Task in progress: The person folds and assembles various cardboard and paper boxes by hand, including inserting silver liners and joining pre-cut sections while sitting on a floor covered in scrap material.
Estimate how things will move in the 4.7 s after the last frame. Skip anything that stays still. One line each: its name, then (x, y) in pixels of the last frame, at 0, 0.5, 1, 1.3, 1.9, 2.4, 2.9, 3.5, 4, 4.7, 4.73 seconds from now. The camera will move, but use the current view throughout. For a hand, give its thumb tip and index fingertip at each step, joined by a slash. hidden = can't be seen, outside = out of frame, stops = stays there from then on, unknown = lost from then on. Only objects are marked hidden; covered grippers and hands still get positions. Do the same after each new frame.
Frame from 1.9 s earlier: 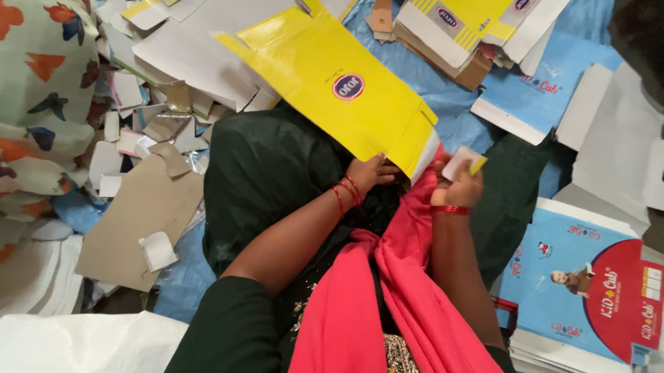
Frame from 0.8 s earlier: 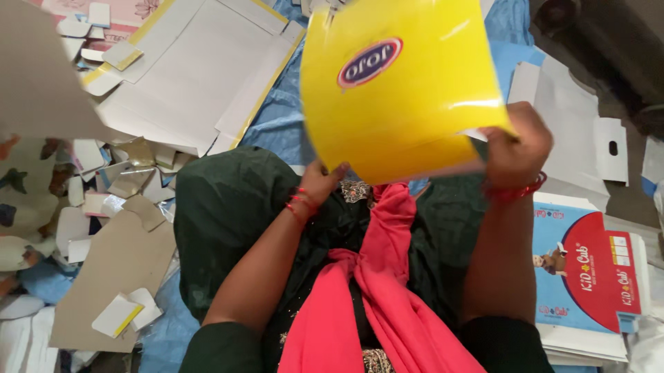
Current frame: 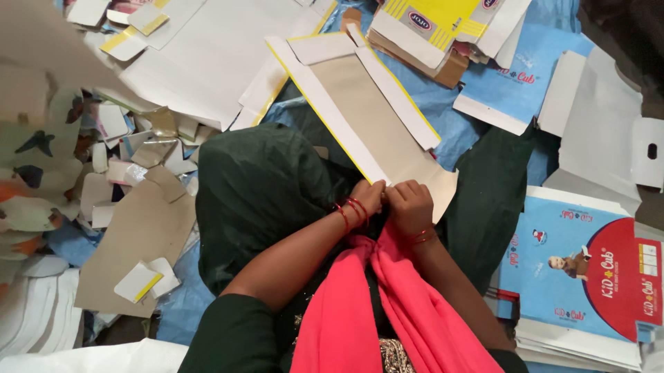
yellow JOJO cardboard box: (363, 116) (351, 119) (352, 105) (351, 98) (348, 111) (335, 105) (358, 115) (322, 90) (310, 106) (323, 112) (322, 113)
yellow and white cardboard flap: hidden hidden hidden hidden (467, 152) (104, 292) stops
left hand: (382, 180)/(384, 196) (384, 178)/(386, 190) (384, 169)/(384, 188) (388, 167)/(386, 181) (387, 172)/(391, 173) (403, 188)/(397, 171) (352, 133)/(352, 129) (368, 153)/(382, 137) (379, 169)/(377, 168) (376, 172)/(371, 172) (375, 170)/(372, 171)
right hand: (385, 195)/(387, 194) (392, 190)/(392, 187) (394, 180)/(397, 182) (391, 183)/(393, 183) (476, 150)/(474, 142) (352, 155)/(352, 142) (393, 172)/(384, 161) (415, 163)/(426, 146) (383, 174)/(388, 169) stops

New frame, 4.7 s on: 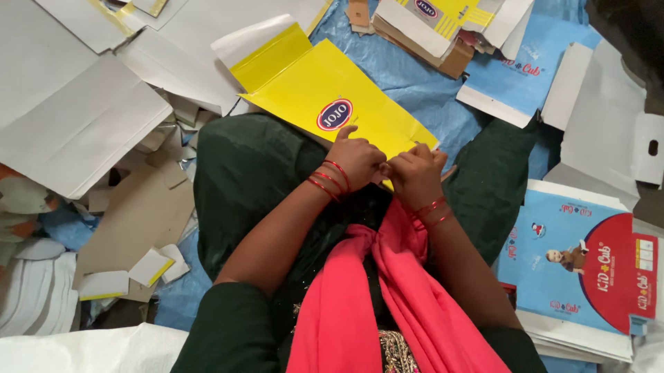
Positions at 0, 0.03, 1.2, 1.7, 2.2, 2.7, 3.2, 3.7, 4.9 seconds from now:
yellow JOJO cardboard box: (327, 107) (327, 107) (334, 104) (354, 109) (362, 83) (340, 97) (338, 102) (357, 104) (375, 117)
narrow yellow cardboard flap: hidden hidden (298, 189) (91, 240) stops
short yellow cardboard flap: hidden hidden hidden hidden hidden hidden hidden (402, 181) (129, 279)
left hand: (380, 168)/(375, 168) (379, 166)/(375, 167) (385, 170)/(384, 166) (403, 181)/(408, 172) (399, 166)/(416, 171) (401, 165)/(400, 176) (399, 174)/(402, 187) (402, 174)/(398, 188) (407, 185)/(413, 187)
right hand: (383, 170)/(389, 169) (383, 168)/(389, 169) (395, 180)/(398, 159) (473, 120)/(473, 113) (477, 154)/(466, 158) (403, 179)/(405, 173) (403, 179)/(405, 177) (415, 177)/(413, 174) (361, 174)/(376, 130)

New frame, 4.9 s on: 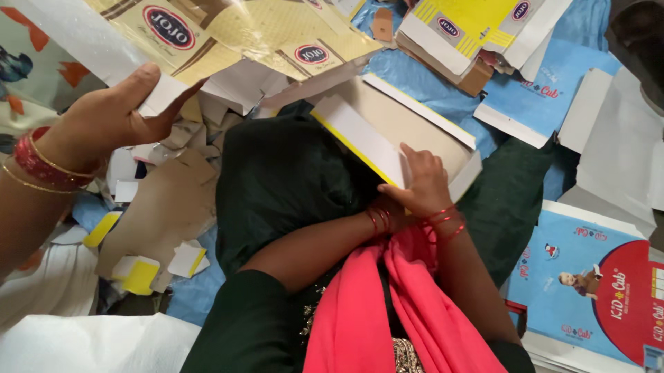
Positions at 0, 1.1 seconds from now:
yellow JOJO cardboard box: (399, 133) (428, 147)
beige JOJO box with brown stripe: (223, 36) (302, 62)
right hand: (383, 190)/(402, 147) (351, 115)/(348, 100)

